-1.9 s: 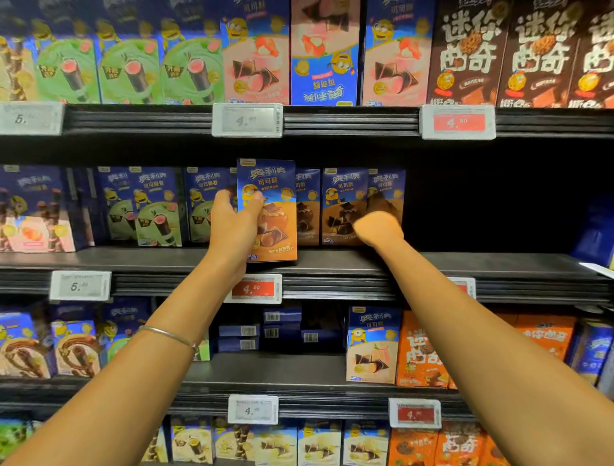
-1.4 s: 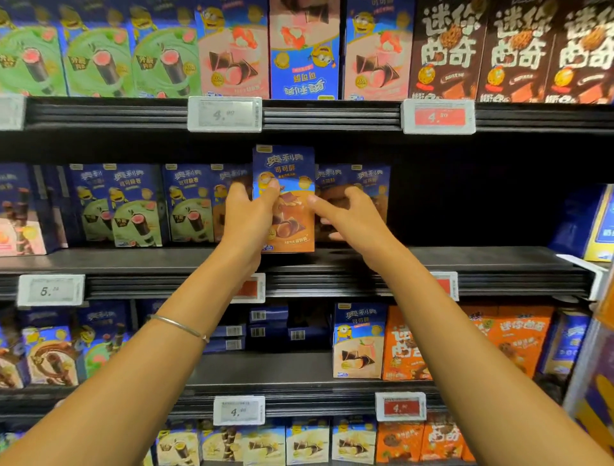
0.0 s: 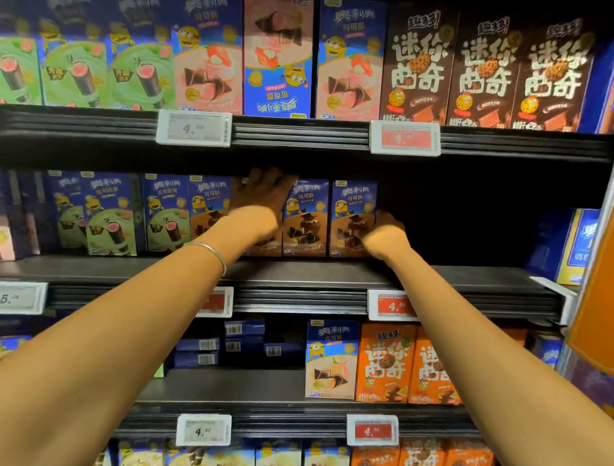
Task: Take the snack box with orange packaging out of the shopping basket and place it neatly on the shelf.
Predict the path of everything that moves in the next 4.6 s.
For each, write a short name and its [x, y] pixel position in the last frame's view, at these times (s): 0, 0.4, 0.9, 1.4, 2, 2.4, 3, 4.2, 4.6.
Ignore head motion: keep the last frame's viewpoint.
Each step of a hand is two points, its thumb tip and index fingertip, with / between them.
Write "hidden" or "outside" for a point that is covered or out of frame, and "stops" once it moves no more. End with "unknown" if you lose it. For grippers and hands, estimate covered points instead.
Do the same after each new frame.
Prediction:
blue and orange snack box: [261, 217] [260, 217] [247, 223] hidden hidden hidden hidden hidden hidden
blue and orange snack box: [352, 219] [351, 218] [336, 221] hidden hidden hidden hidden hidden hidden
left hand: [284, 222]/[293, 165] [290, 217]/[294, 158] [228, 206]/[234, 190] outside outside outside outside outside outside
right hand: [361, 226]/[366, 215] [359, 229]/[367, 226] [332, 216]/[336, 209] outside outside outside outside outside outside

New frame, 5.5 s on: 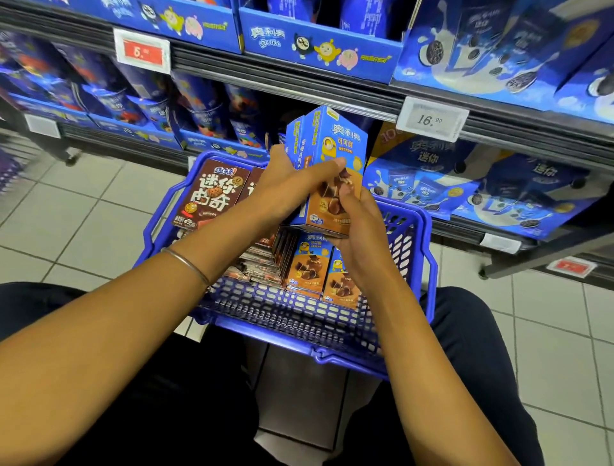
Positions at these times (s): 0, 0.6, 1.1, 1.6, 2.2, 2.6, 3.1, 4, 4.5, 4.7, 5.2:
blue and orange snack box: [293, 159] [273, 159] [269, 149] [274, 151] [289, 153] [289, 149] [276, 150] [285, 153] [298, 149] [292, 148] [298, 144]
blue and orange snack box: [332, 173] [319, 169] [311, 162] [309, 174] [299, 158] [300, 154] [286, 150] [296, 155] [308, 154] [305, 149] [311, 149]
blue and orange snack box: [310, 263] [307, 265] [327, 238] [364, 175] [346, 168] [340, 164] [325, 159] [332, 163] [344, 162] [339, 160] [344, 159]
blue and orange snack box: [342, 281] [342, 281] [342, 281] [342, 281] [342, 281] [342, 281] [341, 270] [341, 260] [325, 260] [306, 262] [298, 263]
blue and orange snack box: hidden hidden [305, 265] [305, 265] [305, 265] [305, 265] [305, 265] [305, 265] [305, 265] [285, 268] [298, 263]
left hand: [339, 165]/[307, 160] [320, 156]/[297, 159] [315, 143]/[291, 153] [324, 148]/[290, 158] [330, 120]/[315, 142] [338, 160]/[310, 142] [324, 163]/[305, 147] [331, 160]/[303, 145] [344, 154]/[314, 143] [337, 154]/[308, 142] [341, 159]/[318, 146]
right hand: [344, 186]/[335, 178] [306, 273]/[324, 269] [340, 243]/[349, 241] [383, 197]/[377, 193] [345, 191]/[345, 174] [368, 211]/[355, 216] [331, 280]/[362, 279] [323, 276]/[357, 271] [327, 264]/[333, 267] [313, 263]/[325, 268] [301, 277]/[307, 278]

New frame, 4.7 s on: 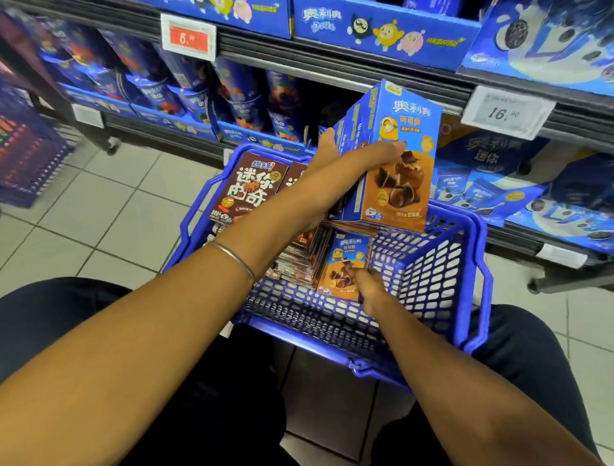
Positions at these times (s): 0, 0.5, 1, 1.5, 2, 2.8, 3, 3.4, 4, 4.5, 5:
blue and orange snack box: [341, 142] [347, 139] [331, 33] hidden hidden hidden hidden hidden hidden hidden hidden
blue and orange snack box: [344, 265] [336, 267] [377, 259] hidden hidden hidden hidden hidden hidden hidden hidden
blue and orange snack box: [323, 271] [344, 272] [375, 273] hidden hidden hidden hidden hidden hidden hidden hidden
left hand: [394, 151]/[357, 136] [397, 156]/[367, 141] [402, 132]/[362, 136] unknown
right hand: [347, 265]/[358, 270] [333, 278]/[339, 280] [373, 262]/[377, 265] unknown

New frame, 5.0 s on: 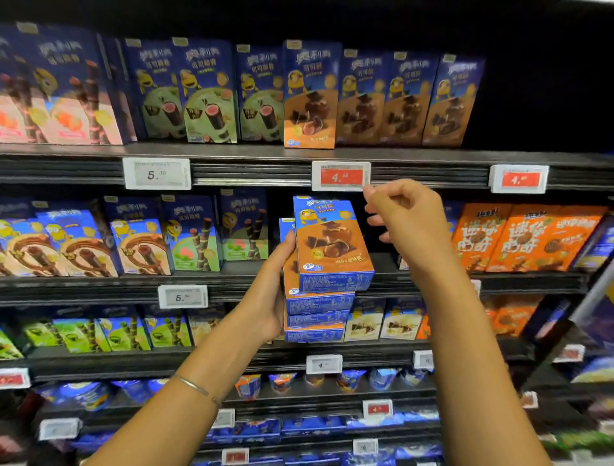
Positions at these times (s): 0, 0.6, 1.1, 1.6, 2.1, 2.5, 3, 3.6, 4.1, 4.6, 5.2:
blue and orange snack box: [315, 333] [313, 331] [333, 332] [361, 323] [366, 319] [365, 320] [367, 317] [372, 317] [369, 305] [375, 295] [378, 292]
blue and orange snack box: [317, 318] [316, 324] [338, 325] [368, 314] [375, 309] [372, 311] [374, 309] [353, 272] [362, 261] [373, 246] [376, 245]
blue and orange snack box: [315, 302] [297, 272] [336, 267] [355, 257] [361, 253] [361, 254] [362, 253] [380, 254] [439, 179] [440, 94] [419, 100]
blue and orange snack box: [331, 240] [344, 255] [391, 145] [379, 98] [369, 99] [366, 98] [376, 94] stops
left hand: [297, 236]/[325, 254] [306, 246]/[309, 249] [324, 244]/[330, 251] [340, 235]/[360, 242] [343, 232]/[363, 238] [343, 234]/[364, 240] [347, 232]/[362, 241] [333, 233]/[365, 243] [345, 228]/[344, 229] [352, 221]/[355, 223] [357, 216]/[352, 221]
right hand: [366, 186]/[369, 196] [354, 236]/[361, 237] [409, 136]/[418, 127] [391, 87]/[411, 88] [389, 96]/[402, 95] [384, 97]/[401, 96] [425, 161]/[425, 163] [389, 239]/[388, 240] [455, 175]/[448, 164] [452, 89]/[461, 85] [438, 102]/[448, 102]

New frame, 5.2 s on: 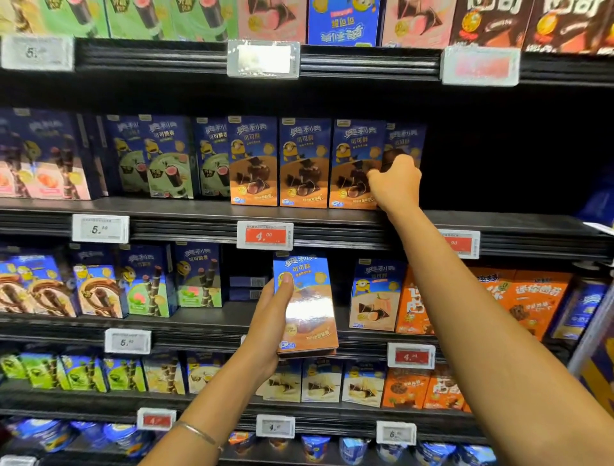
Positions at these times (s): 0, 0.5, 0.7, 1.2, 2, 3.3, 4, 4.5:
blue and orange snack box: [307, 354] [312, 362] [308, 350] [300, 320] [345, 317] [321, 173] [342, 165] [349, 168]
blue and orange snack box: [305, 304] [309, 308] [313, 309] [338, 314] [421, 155] [412, 156] stops
left hand: [288, 273]/[293, 275] [292, 280]/[294, 277] [297, 283]/[303, 280] [296, 280]/[307, 282] [331, 292]/[327, 272] [302, 152]/[299, 145] [274, 166]/[212, 145] [277, 176]/[224, 153]
right hand: [374, 166]/[387, 166] [376, 216]/[375, 216] [344, 276]/[352, 274] [352, 304]/[358, 288] [434, 155]/[444, 146] [349, 162]/[359, 153] [359, 164]/[369, 151] [365, 167]/[375, 155]

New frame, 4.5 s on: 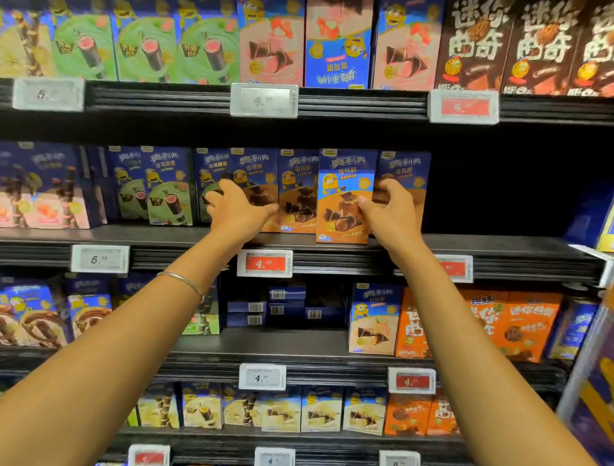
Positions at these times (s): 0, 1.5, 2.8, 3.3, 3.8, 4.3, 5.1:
blue and orange snack box: [345, 196] [328, 195] [325, 196] [329, 196] [305, 193] [301, 193] [307, 193]
blue and orange snack box: [404, 184] [408, 184] [385, 194] [387, 195] [387, 194] [389, 194] [392, 195]
blue and orange snack box: [255, 189] [273, 189] [285, 190] [291, 175] stops
left hand: [276, 204]/[224, 182] [291, 176]/[241, 176] [326, 207]/[267, 185] [358, 208]/[286, 177] [339, 205]/[268, 179] [326, 197]/[272, 185] [322, 206]/[265, 184]
right hand: [360, 195]/[370, 184] [410, 195]/[435, 181] [374, 206]/[393, 194] [372, 202]/[401, 189] [368, 206]/[397, 191] [372, 207]/[395, 192] [379, 208]/[417, 187]

